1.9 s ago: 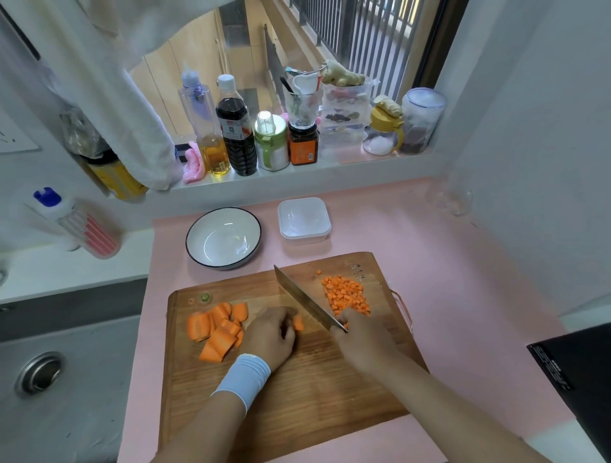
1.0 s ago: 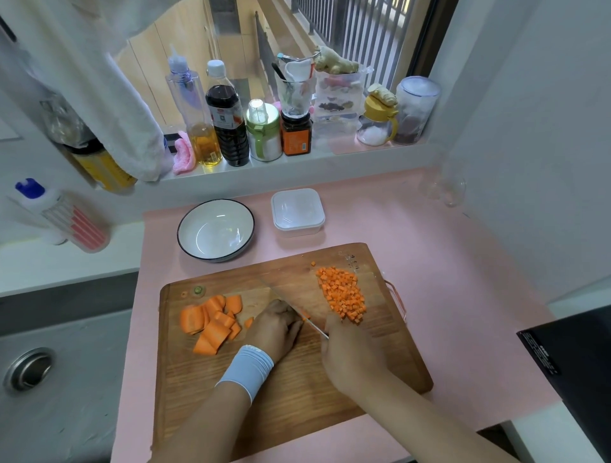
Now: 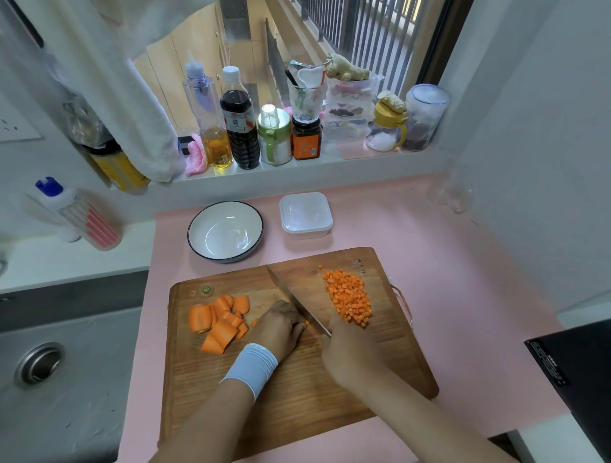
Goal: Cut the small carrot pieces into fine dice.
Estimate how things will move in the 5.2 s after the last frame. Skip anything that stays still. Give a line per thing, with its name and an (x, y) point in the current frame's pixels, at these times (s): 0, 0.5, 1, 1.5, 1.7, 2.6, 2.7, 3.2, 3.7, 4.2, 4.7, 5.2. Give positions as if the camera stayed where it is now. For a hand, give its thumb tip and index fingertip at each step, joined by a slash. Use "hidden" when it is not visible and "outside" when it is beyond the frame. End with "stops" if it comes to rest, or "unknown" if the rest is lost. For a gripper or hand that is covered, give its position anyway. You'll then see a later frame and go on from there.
kitchen cleaver with dark handle: (305, 310) (303, 311) (307, 306) (325, 294) (321, 303) (312, 320) (312, 320) (307, 309) (308, 320) (305, 313) (306, 320) (300, 313)
left hand: (303, 323)/(302, 326) (303, 321)/(303, 323) (296, 324)/(302, 323) (306, 325)/(310, 312) (310, 327)/(305, 327) (305, 323)/(308, 325) (306, 324)/(306, 327) (306, 326)/(304, 330) (305, 328)/(304, 331) (293, 326)/(297, 330) (300, 330)/(300, 335) (299, 332)/(300, 338)
right hand: (326, 333)/(327, 331) (329, 337)/(326, 335) (326, 327)/(328, 335) (344, 316)/(347, 325) (341, 324)/(345, 335) (337, 348)/(337, 341) (336, 346)/(335, 344) (328, 334)/(329, 336) (332, 347)/(333, 342) (329, 341)/(326, 344) (329, 348)/(330, 346) (324, 341)/(323, 339)

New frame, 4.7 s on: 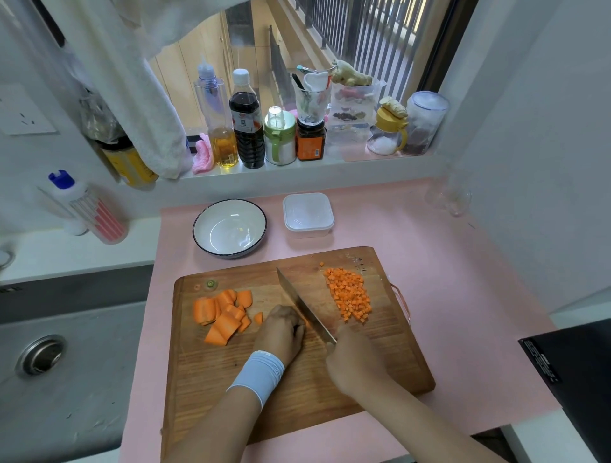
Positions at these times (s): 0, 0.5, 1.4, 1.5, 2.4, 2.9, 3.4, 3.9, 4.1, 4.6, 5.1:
kitchen cleaver with dark handle: (308, 313) (302, 306) (307, 317) (307, 316) (308, 317) (317, 301) (313, 302) (306, 307) (304, 310) (301, 308) (323, 298)
small carrot wedge: (259, 318) (259, 318) (259, 318) (259, 318) (273, 319) (281, 320) (291, 328) (296, 324) (297, 324) (300, 322) (302, 321)
left hand: (301, 324)/(301, 329) (300, 326)/(302, 332) (299, 331)/(302, 335) (299, 331)/(302, 334) (250, 344)/(262, 325) (283, 322)/(286, 316) (289, 330)/(293, 323) (296, 325)/(298, 324) (296, 322)/(298, 325) (295, 322)/(295, 329) (295, 319)/(310, 307)
right hand: (330, 340)/(331, 339) (325, 333)/(324, 333) (326, 342)/(329, 347) (327, 340)/(330, 345) (326, 336)/(329, 344) (336, 320)/(341, 330) (331, 323)/(334, 327) (325, 327)/(330, 333) (323, 330)/(327, 335) (321, 334)/(322, 337) (339, 319)/(342, 329)

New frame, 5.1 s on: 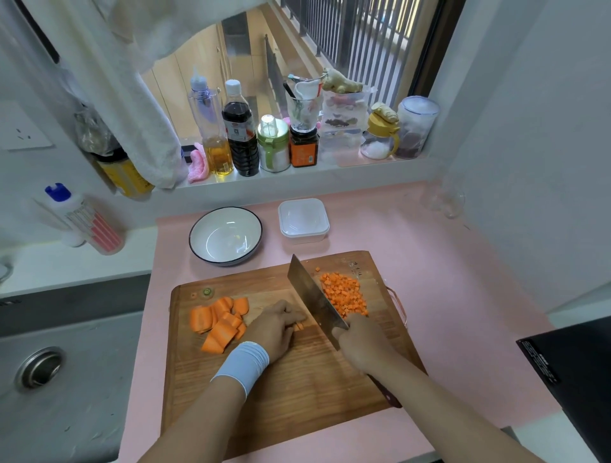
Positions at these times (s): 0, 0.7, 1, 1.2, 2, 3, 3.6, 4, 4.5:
kitchen cleaver with dark handle: (318, 304) (297, 315) (295, 316) (296, 317) (290, 317) (308, 307) (307, 306) (306, 306) (304, 318)
flat carrot slice: (241, 305) (241, 305) (241, 305) (241, 305) hidden (265, 301) (291, 327) (302, 322) (307, 318)
left hand: (292, 325)/(306, 313) (283, 327)/(288, 325) (286, 326)/(288, 330) (286, 327)/(288, 332) (254, 310)/(259, 311) (258, 305)/(265, 292) (281, 329)/(293, 320) (299, 327)/(299, 323) (301, 328)/(300, 329)
right hand: (334, 324)/(338, 334) (314, 337)/(318, 341) (313, 341)/(315, 344) (311, 342)/(314, 346) (306, 336)/(307, 346) (325, 326)/(328, 337) (323, 328)/(327, 335) (324, 325)/(329, 331) (329, 335)/(331, 330)

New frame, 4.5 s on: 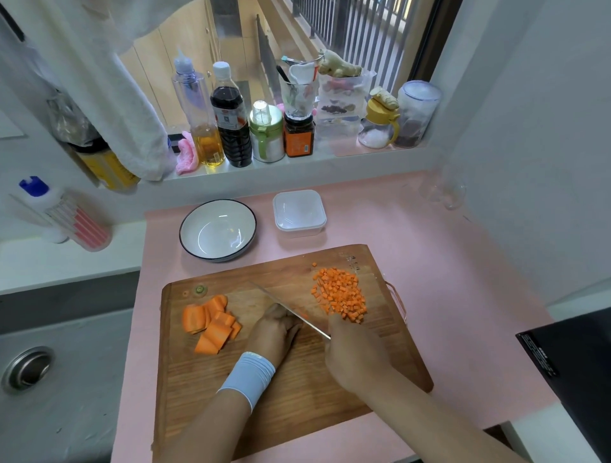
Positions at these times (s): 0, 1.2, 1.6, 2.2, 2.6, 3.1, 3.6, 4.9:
kitchen cleaver with dark handle: (301, 317) (301, 311) (297, 309) (295, 308) (298, 312) (294, 308) (294, 314) (294, 304)
flat carrot slice: (304, 315) (302, 321) hidden hidden hidden hidden (301, 316) (294, 325)
left hand: (298, 326)/(297, 327) (301, 320)/(300, 327) (300, 320)/(299, 325) (300, 323)/(300, 327) (299, 323)/(299, 327) (288, 325)/(290, 325) (289, 327)/(291, 329) (245, 307)/(246, 312)
right hand: (327, 335)/(329, 329) (327, 334)/(329, 331) (327, 333)/(324, 333) (323, 330)/(324, 330) (326, 334)/(327, 337) (323, 333)/(320, 334) (320, 339)/(319, 335) (331, 315)/(331, 312)

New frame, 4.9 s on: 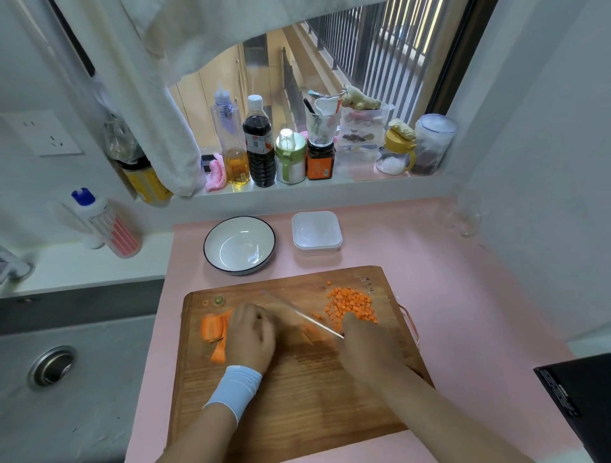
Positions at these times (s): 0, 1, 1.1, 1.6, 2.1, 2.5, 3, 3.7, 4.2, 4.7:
kitchen cleaver with dark handle: (309, 319) (315, 336) (324, 329) (333, 316) (349, 330) (332, 316) (325, 323) (328, 321) (321, 326) (320, 325)
flat carrot slice: (311, 330) (311, 330) (311, 330) (311, 330) (311, 330) (311, 336) (308, 341) (310, 343) (307, 348) (307, 348)
left hand: (263, 318)/(263, 324) (273, 287)/(271, 297) (255, 283)/(258, 291) (259, 294)/(268, 288) (327, 300)/(348, 298) (283, 322)/(298, 313) (303, 345)/(299, 318) (314, 343)/(311, 322) (295, 356)/(300, 335) (302, 355)/(306, 338)
right hand: (344, 333)/(345, 329) (366, 336)/(358, 331) (366, 334)/(366, 333) (377, 330)/(373, 324) (384, 334)/(373, 323) (360, 339)/(362, 340) (344, 348)/(347, 352) (344, 346)/(350, 353) (337, 349)/(339, 357) (337, 349)/(340, 354)

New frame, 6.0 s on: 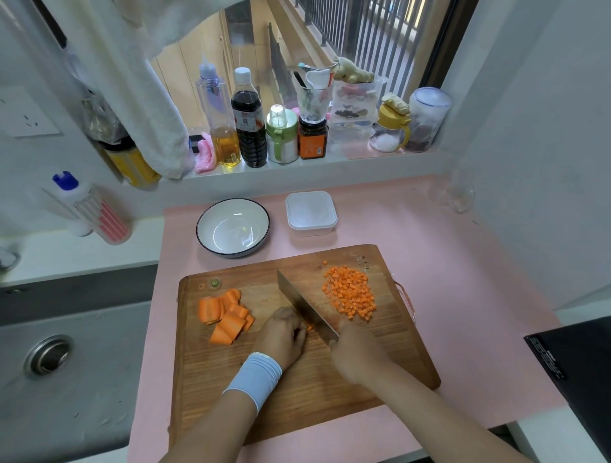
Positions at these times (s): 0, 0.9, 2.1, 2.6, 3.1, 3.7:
left hand: (301, 330)/(302, 335) (301, 338)/(303, 338) (301, 336)/(301, 339) (287, 326)/(292, 327) (294, 337)/(296, 340) (294, 338)/(296, 341)
right hand: (332, 339)/(332, 335) (328, 342)/(331, 344) (326, 345)/(331, 349) (324, 343)/(325, 343) (322, 344)/(325, 344) (325, 351)/(328, 355)

